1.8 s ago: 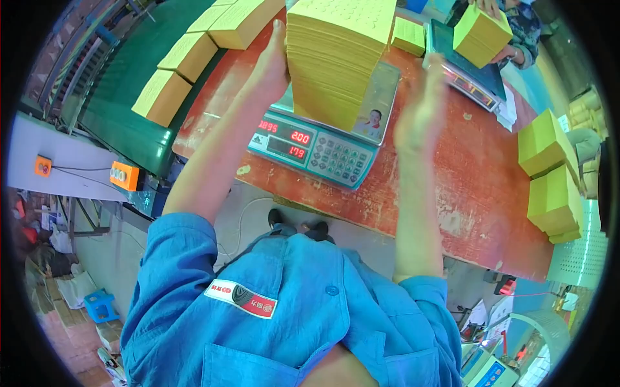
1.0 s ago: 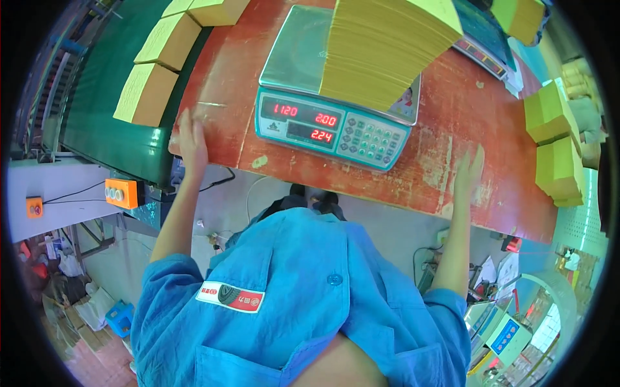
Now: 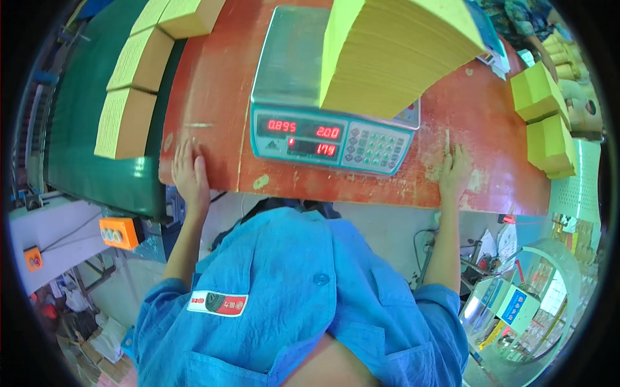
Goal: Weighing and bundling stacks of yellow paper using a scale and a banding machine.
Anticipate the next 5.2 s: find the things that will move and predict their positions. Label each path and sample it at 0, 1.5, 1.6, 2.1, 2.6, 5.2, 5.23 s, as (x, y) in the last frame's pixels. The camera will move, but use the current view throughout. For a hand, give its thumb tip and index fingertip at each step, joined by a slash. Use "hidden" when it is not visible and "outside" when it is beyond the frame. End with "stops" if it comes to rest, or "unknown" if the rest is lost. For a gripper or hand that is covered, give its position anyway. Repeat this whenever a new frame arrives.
tall yellow paper stack: (392, 56) (410, 68) (430, 87) (527, 146) (554, 143) (564, 153) (564, 153)
left hand: (198, 158)/(188, 139) outside/(371, 16) (387, 2)/(385, 25) (504, 101)/(498, 108) (544, 117)/(532, 115) unknown
right hand: (449, 157)/(457, 145) (376, 128)/(353, 114) (393, 133)/(370, 122) (499, 155)/(487, 148) (525, 161)/(526, 156) (301, 200)/(295, 196) (299, 199)/(293, 195)

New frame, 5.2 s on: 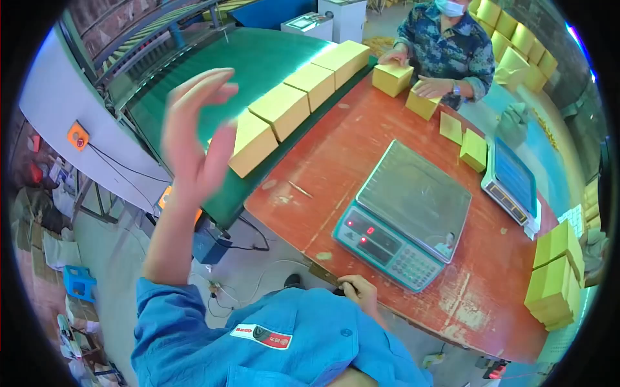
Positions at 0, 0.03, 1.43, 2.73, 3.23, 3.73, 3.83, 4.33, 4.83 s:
yellow paper stack: (249, 143) (249, 143) (286, 203) (413, 184) (410, 189) stops
yellow paper stack: (281, 109) (281, 109) (281, 109) (281, 109) (272, 119) (296, 219) (289, 222) (286, 216) (273, 237)
left hand: (222, 127)/(214, 88) (229, 106)/(225, 74) (272, 195)/(278, 182) (266, 143)/(273, 148) (263, 111)/(265, 114) (290, 217)/(313, 202) (283, 223)/(312, 202) (255, 239)/(270, 246) (241, 248)/(272, 237)
right hand: (338, 286)/(335, 281) (337, 284)/(334, 279) (283, 261)/(312, 221) (407, 218)/(429, 191) (314, 260)/(314, 253) (325, 247)/(327, 236) (317, 233)/(323, 216) (296, 204)/(307, 188) (279, 241)/(298, 235)

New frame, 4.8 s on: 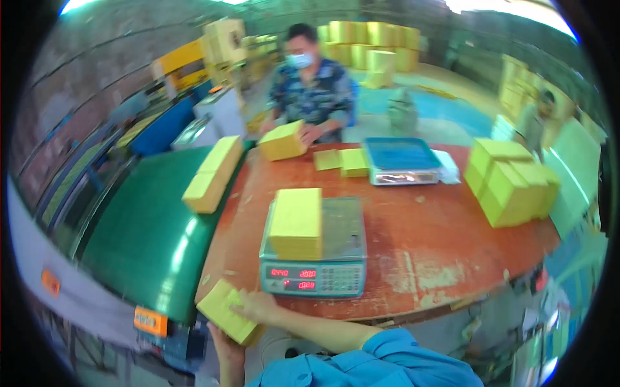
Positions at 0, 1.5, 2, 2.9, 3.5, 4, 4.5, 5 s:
yellow paper stack: (231, 312) (292, 191) (292, 192) (289, 198) stops
left hand: (207, 325)/(227, 310) (270, 177)/(279, 182) (266, 182)/(274, 185) (242, 202)/(252, 196) (225, 288)/(217, 275) (224, 286)/(216, 273) (220, 286)/(214, 274) (220, 291)/(214, 279)
right hand: (231, 309)/(246, 300) (319, 194)/(313, 203) (320, 199)/(314, 207) (349, 195)/(350, 189) (435, 271)/(440, 260) (434, 272)/(440, 260) (430, 271)/(436, 260) (420, 297)/(414, 294)

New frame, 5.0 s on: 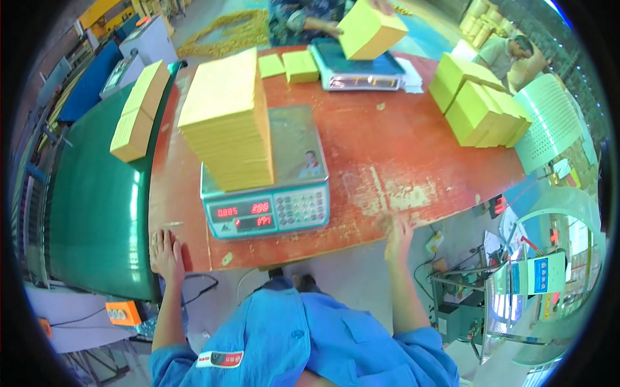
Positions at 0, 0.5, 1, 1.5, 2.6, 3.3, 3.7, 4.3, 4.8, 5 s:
thin sheaf of yellow paper: hidden hidden hidden (301, 55) (299, 61) (298, 61) (297, 62) (354, 137) (366, 215) (365, 217)
left hand: (174, 244)/(165, 232) (175, 242)/(167, 230) (172, 239)/(163, 228) (168, 242)/(156, 233) (166, 248)/(164, 247) (173, 234)/(161, 229) (172, 233)/(162, 227) (167, 223)/(159, 219) (315, 250)/(318, 251) (343, 241)/(342, 255)
right hand: (395, 220)/(388, 215) (376, 197)/(377, 186) (376, 196)/(377, 186) (370, 200)/(373, 186) (305, 73)/(303, 71) (306, 70)/(305, 72) (303, 74)/(301, 72) (371, 154)/(373, 151) (382, 243)/(386, 237) (399, 231)/(401, 229)

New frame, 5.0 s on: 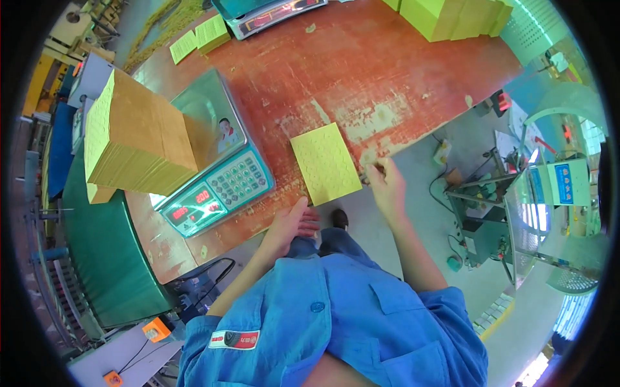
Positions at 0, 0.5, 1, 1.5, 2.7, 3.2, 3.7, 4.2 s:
thin sheaf of yellow paper: (325, 164) (326, 180) (335, 148) (320, 143) (114, 101) (119, 104) (114, 110) (103, 122)
left hand: (305, 200)/(316, 212) (309, 201)/(321, 200) (312, 169)/(311, 152) (302, 162)/(300, 148) (92, 127)/(96, 138) (96, 127)/(101, 137) (93, 133)/(97, 140) (87, 142)/(91, 148)
right hand: (370, 168)/(374, 164) (358, 194)/(352, 192) (355, 149)/(346, 140) (347, 148)/(342, 137) (116, 88)/(123, 85) (120, 95)/(131, 81) (125, 95)/(134, 76) (219, 86)/(214, 84)

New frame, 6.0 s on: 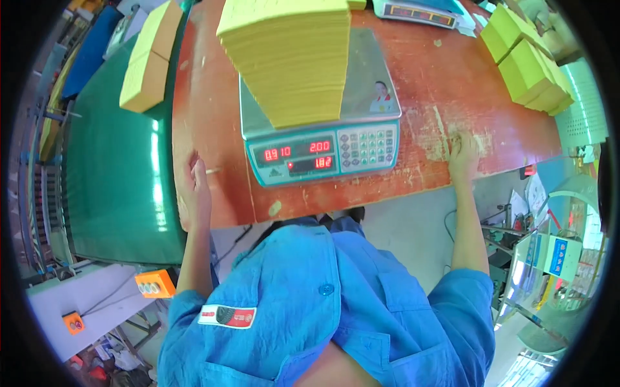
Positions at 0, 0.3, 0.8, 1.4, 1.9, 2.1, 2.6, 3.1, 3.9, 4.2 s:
yellow paper stack: (302, 101) (302, 101) (302, 101) (302, 101) (302, 101) (302, 101) (307, 93) (296, 118) (465, 102) (493, 95)
yellow paper stack: (288, 39) (288, 39) (288, 39) (288, 39) (288, 39) (300, 16) (298, 16) (289, 41) (459, 60) (488, 55)
thin sheaf of yellow paper: (283, 10) (283, 10) (283, 10) (283, 10) (283, 10) outside outside (268, 17) (451, 45) (485, 47)
left hand: (201, 162)/(197, 152) (216, 52)/(214, 21) (250, 39)/(260, 18) (256, 21)/(261, 17) outside outside outside/(269, 2) (240, 16)/(261, 31) (429, 40)/(424, 48) (486, 47)/(481, 56)
right hand: (459, 143)/(461, 134) (456, 144)/(459, 135) (447, 146)/(452, 139) (449, 144)/(455, 138) (450, 142)/(453, 138) (453, 142)/(457, 137) (342, 22)/(324, 29) (346, 133)/(343, 123) (482, 107)/(466, 102) (497, 92)/(486, 90)

